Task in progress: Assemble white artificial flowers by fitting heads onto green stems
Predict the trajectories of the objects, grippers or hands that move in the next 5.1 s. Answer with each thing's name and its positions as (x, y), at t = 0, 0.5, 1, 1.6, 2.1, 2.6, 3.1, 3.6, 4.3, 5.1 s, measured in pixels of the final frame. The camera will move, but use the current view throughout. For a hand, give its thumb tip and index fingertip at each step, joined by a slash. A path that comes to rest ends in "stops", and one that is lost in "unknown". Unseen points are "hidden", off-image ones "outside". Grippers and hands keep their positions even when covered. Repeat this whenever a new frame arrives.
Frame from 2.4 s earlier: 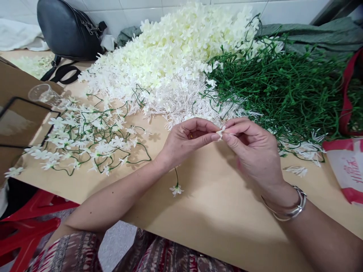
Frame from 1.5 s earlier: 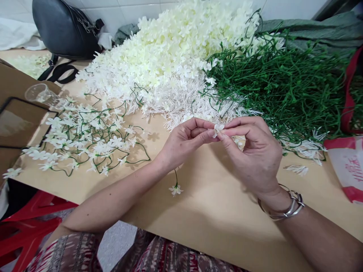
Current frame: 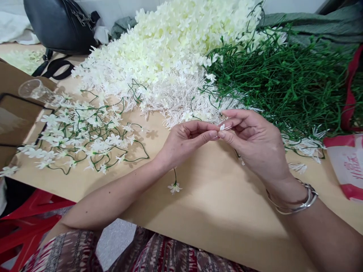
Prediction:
white flower head with stamen: (222, 128) (215, 132) (217, 129) (222, 124) (212, 134) (219, 131) (219, 138) (213, 140) (209, 142) (208, 140)
green stem with white flower: (176, 178) (176, 178) (176, 170) (196, 168) (201, 155) (183, 157) (181, 165) (184, 166) (184, 167) (186, 165)
left hand: (227, 135)/(219, 134) (184, 150)/(187, 154) (157, 155)/(154, 161) (177, 152)/(177, 159) (209, 137)/(204, 135) (206, 142)/(207, 133) (211, 143)/(203, 141) (210, 144)/(204, 143) stops
right hand: (217, 132)/(220, 121) (211, 136)/(214, 135) (212, 133)/(216, 132) (215, 129)/(219, 127) (207, 138)/(209, 137) (215, 130)/(218, 129) (216, 137)/(217, 137) (210, 139)/(212, 140) (207, 141)/(210, 143) (204, 139)/(209, 141)

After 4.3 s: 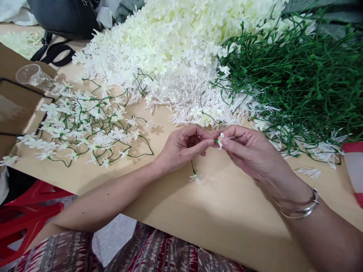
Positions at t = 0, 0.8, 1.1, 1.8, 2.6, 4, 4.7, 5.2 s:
white flower head with stamen: (221, 141) (219, 138) (219, 139) (217, 138) (207, 131) hidden hidden hidden
left hand: (223, 145)/(210, 145) (222, 142)/(211, 144) (222, 140)/(212, 144) (221, 140)/(211, 143) (208, 133)/(201, 132) (197, 121)/(200, 122) (201, 123)/(203, 125) (195, 115)/(199, 115)
right hand: (219, 140)/(220, 142) (216, 138)/(220, 139) (217, 139)/(221, 140) (213, 142)/(221, 141) (244, 115)/(223, 127) (230, 124)/(227, 129) (244, 119)/(239, 120) (252, 123)/(250, 123)

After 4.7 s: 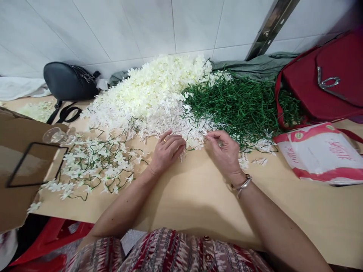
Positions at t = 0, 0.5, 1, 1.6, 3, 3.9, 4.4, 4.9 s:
white flower head with stamen: hidden hidden hidden (194, 155) (198, 146) (199, 145) (195, 146) (196, 148)
thin green stem: hidden hidden (183, 143) (189, 178) stops
left hand: (183, 145)/(185, 145) (176, 141)/(179, 140) (176, 143)/(175, 137) (188, 157)/(190, 155) (197, 147)/(200, 145) (200, 148)/(196, 149) (197, 148)/(194, 148) (199, 151)/(197, 150)
right hand: (208, 137)/(206, 137) (213, 139)/(212, 139) (197, 151)/(191, 150) (206, 141)/(207, 136) (201, 149)/(203, 150) (202, 146)/(205, 147) (199, 149)/(197, 150) (196, 151)/(198, 152)

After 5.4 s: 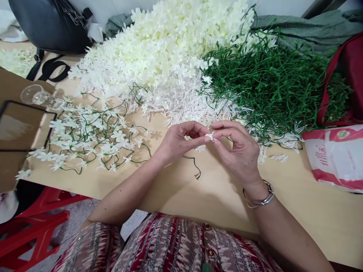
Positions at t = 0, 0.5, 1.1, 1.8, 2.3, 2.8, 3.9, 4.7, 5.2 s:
white flower head with stamen: (210, 136) (211, 136) (210, 138) (215, 136) (215, 137) (218, 131) (207, 146) stops
left hand: (219, 141)/(208, 137) (217, 139)/(209, 137) (211, 139)/(212, 137) (219, 138)/(216, 135) (216, 139)/(203, 123) (207, 180)/(204, 184) (209, 151)/(202, 149) (208, 152)/(203, 145) (205, 147)/(201, 148)
right hand: (211, 138)/(211, 139) (211, 138)/(212, 139) (212, 140)/(210, 141) (211, 135)/(215, 137) (214, 136)/(211, 135) (218, 130)/(219, 130) (203, 148)/(209, 151) (205, 144)/(210, 146) (204, 144)/(208, 147)

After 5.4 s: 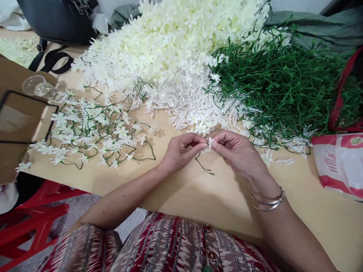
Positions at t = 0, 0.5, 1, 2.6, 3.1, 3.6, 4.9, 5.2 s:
white flower head with stamen: (210, 143) (207, 143) (203, 134) (209, 142) (212, 138) (209, 140) stops
thin green stem: (201, 165) (200, 165) (199, 158) (200, 162) (205, 160) (201, 160) stops
left hand: (209, 145)/(205, 147) (208, 144)/(203, 146) (202, 135)/(196, 135) (203, 143)/(204, 144) (205, 141)/(205, 139) (204, 141)/(203, 140) stops
right hand: (207, 143)/(212, 146) (205, 143)/(210, 146) (211, 134)/(206, 133) unknown

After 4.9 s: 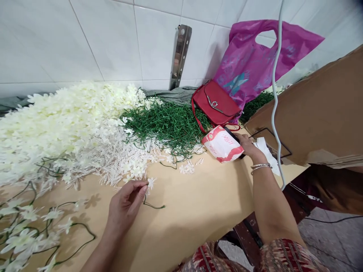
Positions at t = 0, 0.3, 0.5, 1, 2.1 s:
black phone: (235, 140) (236, 141) (236, 142) (241, 155) (241, 155)
right hand: (230, 139)/(233, 134) (231, 139)/(233, 136) (231, 139)/(233, 135) (239, 126)/(238, 120) (237, 95)/(243, 90)

